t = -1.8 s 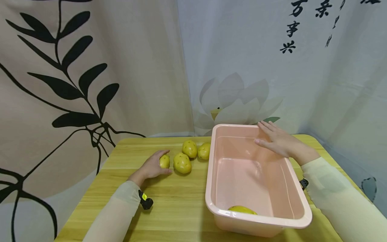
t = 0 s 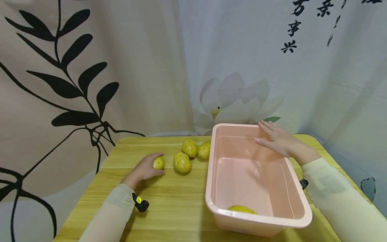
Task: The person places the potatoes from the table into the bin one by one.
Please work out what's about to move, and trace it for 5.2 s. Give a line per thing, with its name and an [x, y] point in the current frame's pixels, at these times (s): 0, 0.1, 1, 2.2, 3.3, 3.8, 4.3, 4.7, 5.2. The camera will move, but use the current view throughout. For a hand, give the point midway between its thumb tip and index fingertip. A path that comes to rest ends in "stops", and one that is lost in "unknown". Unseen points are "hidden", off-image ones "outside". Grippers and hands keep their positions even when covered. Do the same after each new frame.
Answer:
yellow potato: [158, 163] [159, 164] [161, 178] [183, 195] [189, 193] [186, 187] [182, 182] [179, 176] [178, 170]
left hand: [161, 162] [161, 163] [164, 177] [188, 197] [193, 193] [192, 187] [188, 180] [186, 176] [184, 168]

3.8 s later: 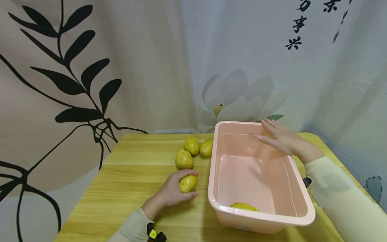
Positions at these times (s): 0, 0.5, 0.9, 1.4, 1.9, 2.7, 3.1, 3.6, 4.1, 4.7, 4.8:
yellow potato: [188, 184] [184, 178] [182, 173] [181, 167] [183, 160] [193, 154] [205, 151] [221, 148] [237, 150] [243, 156] [243, 157]
left hand: [194, 183] [190, 177] [189, 172] [187, 165] [189, 157] [201, 153] [213, 151] [230, 147] [247, 148] [253, 154] [253, 155]

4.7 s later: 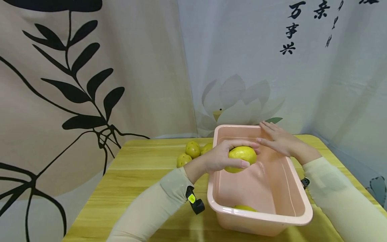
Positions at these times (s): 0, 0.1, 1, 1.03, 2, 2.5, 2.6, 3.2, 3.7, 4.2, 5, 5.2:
yellow potato: [241, 158] [240, 159] [246, 169] [246, 168] [244, 178] [245, 185] [244, 185] [237, 197] [231, 196] stops
left hand: [250, 155] [250, 156] [257, 168] [257, 169] [256, 185] [256, 192] [255, 193] [253, 196] [256, 191] [257, 184] [259, 180] [259, 179]

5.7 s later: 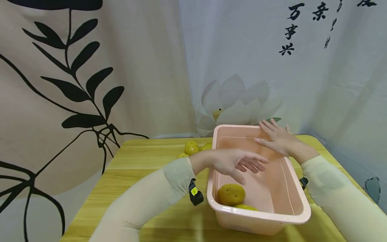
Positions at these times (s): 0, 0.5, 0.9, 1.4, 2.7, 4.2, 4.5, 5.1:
yellow potato: [183, 156] [183, 156] [183, 156] [183, 156] [183, 156] [181, 166] [182, 168] [186, 173]
left hand: [254, 172] [232, 157] [213, 149] [196, 146] [182, 155] [186, 163] [186, 166] [188, 171]

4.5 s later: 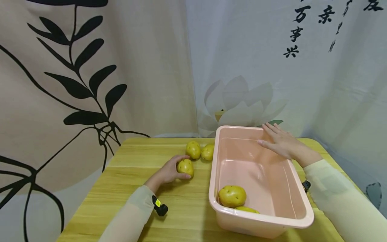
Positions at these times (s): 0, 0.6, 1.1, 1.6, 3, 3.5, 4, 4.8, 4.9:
yellow potato: [186, 169] [187, 174] [189, 175] [190, 176] [190, 174] [188, 171] [187, 167] stops
left hand: [187, 166] [188, 171] [191, 172] [195, 174] [193, 173] [193, 169] [191, 164] [190, 158] [190, 157]

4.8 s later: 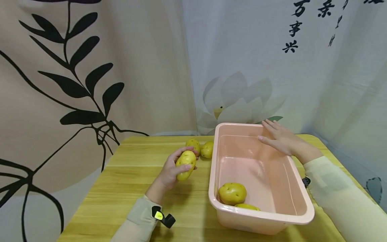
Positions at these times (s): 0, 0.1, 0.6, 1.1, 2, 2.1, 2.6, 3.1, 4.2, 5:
yellow potato: [186, 165] [185, 164] [187, 158] [193, 153] [207, 145] [208, 144] [218, 141] [230, 143] [251, 166] [249, 175]
left hand: [189, 157] [189, 155] [192, 149] [199, 143] [213, 137] [215, 136] [225, 134] [238, 137] [261, 167] [260, 176]

